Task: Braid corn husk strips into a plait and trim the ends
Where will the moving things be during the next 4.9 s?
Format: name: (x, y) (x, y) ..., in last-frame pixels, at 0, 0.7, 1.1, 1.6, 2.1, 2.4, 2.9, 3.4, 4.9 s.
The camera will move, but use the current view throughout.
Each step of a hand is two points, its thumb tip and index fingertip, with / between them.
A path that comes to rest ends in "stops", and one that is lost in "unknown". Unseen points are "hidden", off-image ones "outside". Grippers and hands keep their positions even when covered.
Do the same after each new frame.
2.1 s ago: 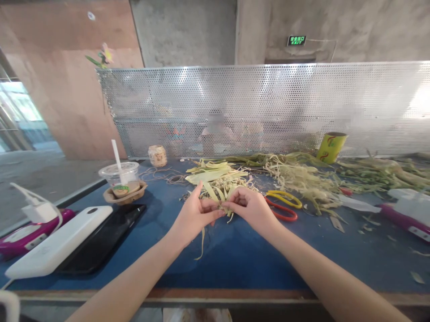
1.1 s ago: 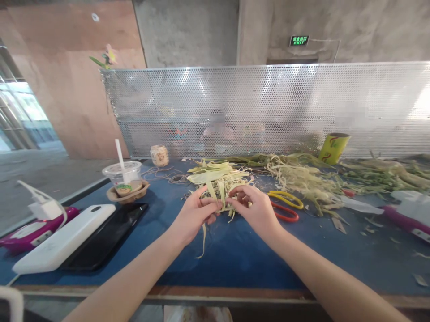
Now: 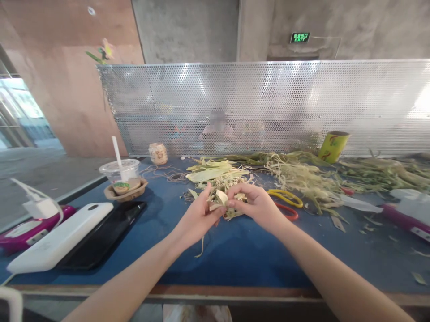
corn husk strip plait: (224, 203) (224, 210) (223, 211) (223, 209) (219, 206) (214, 202) (213, 204) (216, 204) (223, 200)
left hand: (230, 205)/(218, 185) (227, 204)/(206, 182) (226, 206)/(211, 183) (224, 208)/(211, 184) (222, 199)/(214, 186) (222, 201)/(219, 205) (221, 200)/(218, 205) (217, 197)/(218, 200) (223, 201)/(177, 165)
right hand: (227, 201)/(227, 201) (230, 207)/(227, 211) (229, 212)/(229, 216) (229, 217)/(228, 223) (223, 211)/(219, 206) (222, 221)/(212, 203) (228, 213)/(211, 209) (227, 218)/(220, 214) (220, 205)/(219, 206)

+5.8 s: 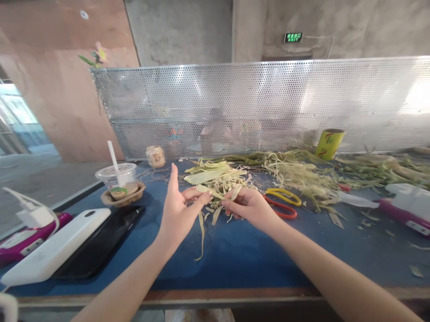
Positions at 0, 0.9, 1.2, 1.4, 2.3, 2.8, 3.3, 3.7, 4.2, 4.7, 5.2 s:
corn husk strip plait: (219, 198) (225, 201) (224, 201) (225, 200) (226, 204) (222, 207) (227, 205) (227, 204) (215, 199) stops
left hand: (211, 193)/(173, 166) (225, 208)/(197, 175) (227, 205)/(187, 169) (225, 202)/(186, 169) (231, 207)/(200, 175) (222, 200)/(193, 176) (230, 207)/(199, 178) (228, 205)/(206, 182) (215, 196)/(191, 182) (221, 200)/(182, 171) (218, 200)/(186, 176)
right hand: (221, 202)/(223, 204) (227, 190)/(222, 198) (226, 192)/(214, 196) (226, 192)/(213, 191) (227, 192)/(225, 195) (229, 208)/(235, 224) (230, 197)/(238, 208) (233, 189)/(237, 199) (221, 213)/(218, 217) (230, 195)/(233, 197) (233, 198)/(223, 194)

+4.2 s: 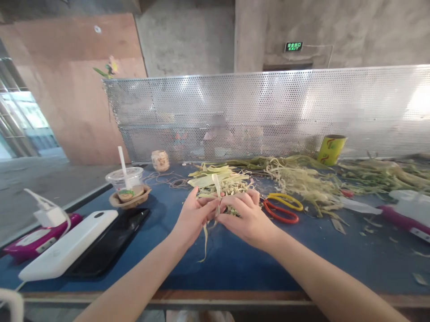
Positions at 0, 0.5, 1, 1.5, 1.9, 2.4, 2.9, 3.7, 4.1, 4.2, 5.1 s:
corn husk strip plait: (218, 202) (224, 201) (221, 203) (221, 204) (223, 203) (225, 206) (225, 202) (223, 206) (227, 208) (229, 206) (228, 214)
left hand: (219, 199)/(195, 185) (224, 203)/(188, 175) (222, 203)/(191, 179) (221, 203)/(199, 184) (227, 207)/(199, 181) (230, 210)/(197, 181) (225, 199)/(199, 180) (227, 204)/(197, 182) (226, 205)/(202, 182) (229, 208)/(205, 183) (229, 210)/(207, 188)
right hand: (224, 215)/(221, 219) (233, 198)/(236, 200) (236, 201)/(227, 197) (233, 209)/(222, 209) (228, 208)/(225, 206) (228, 204)/(229, 193) (231, 202)/(233, 193) (231, 205)/(220, 205) (233, 202)/(230, 206) (232, 201)/(229, 196) (235, 209)/(224, 216)

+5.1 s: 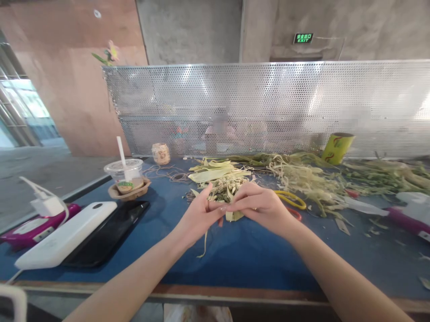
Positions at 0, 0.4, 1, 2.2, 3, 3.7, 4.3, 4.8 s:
corn husk strip plait: (229, 210) (228, 211) (228, 206) (230, 197) (232, 196) (228, 190) (232, 200) (235, 210)
left hand: (230, 206)/(208, 183) (230, 204)/(210, 186) (230, 205)/(208, 184) (228, 202)/(187, 169) (227, 201)/(192, 165) (217, 191)/(195, 164) (235, 203)/(209, 174) (240, 216)/(227, 179)
right hand: (237, 206)/(225, 212) (241, 211)/(227, 211) (237, 210)/(234, 216) (224, 209)/(224, 190) (233, 197)/(233, 191) (237, 187)/(238, 190) (233, 198)/(232, 200) (234, 193)/(237, 194)

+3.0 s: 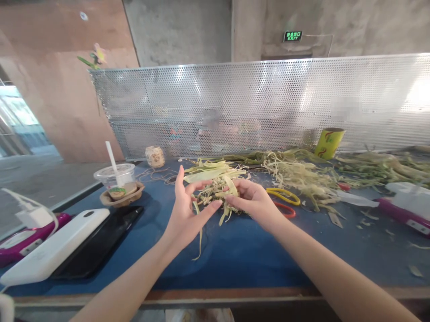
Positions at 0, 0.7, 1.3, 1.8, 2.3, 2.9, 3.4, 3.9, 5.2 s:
corn husk strip plait: (224, 197) (220, 192) (224, 201) (228, 211) (219, 204) (220, 205) (221, 206) (222, 203) (219, 208)
left hand: (219, 202)/(184, 168) (208, 193)/(186, 166) (227, 204)/(201, 175) (232, 217)/(219, 180) (222, 206)/(205, 177) (221, 210)/(203, 175) (219, 209)/(175, 168) (218, 200)/(191, 171) (214, 210)/(195, 175)
right hand: (224, 198)/(225, 192) (228, 188)/(230, 191) (224, 199)/(224, 201) (226, 194)/(229, 194) (220, 208)/(228, 214) (234, 194)/(240, 201) (219, 216)/(216, 209) (219, 209)/(224, 215) (218, 209)/(224, 214)

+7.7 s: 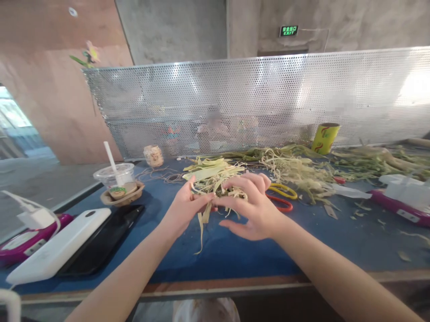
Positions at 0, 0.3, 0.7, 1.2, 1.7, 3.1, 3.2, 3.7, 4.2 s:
corn husk strip plait: (211, 202) (212, 201) (216, 192) (216, 200) (219, 199) (221, 207) (221, 205) (221, 197) (222, 196)
right hand: (222, 217)/(215, 203) (215, 210)/(213, 215) (224, 192)/(223, 193) (226, 205)/(213, 204) (219, 202)/(226, 206) (225, 204)/(221, 208) (223, 204)/(226, 209) (221, 196)/(229, 201) (222, 195)/(227, 194)

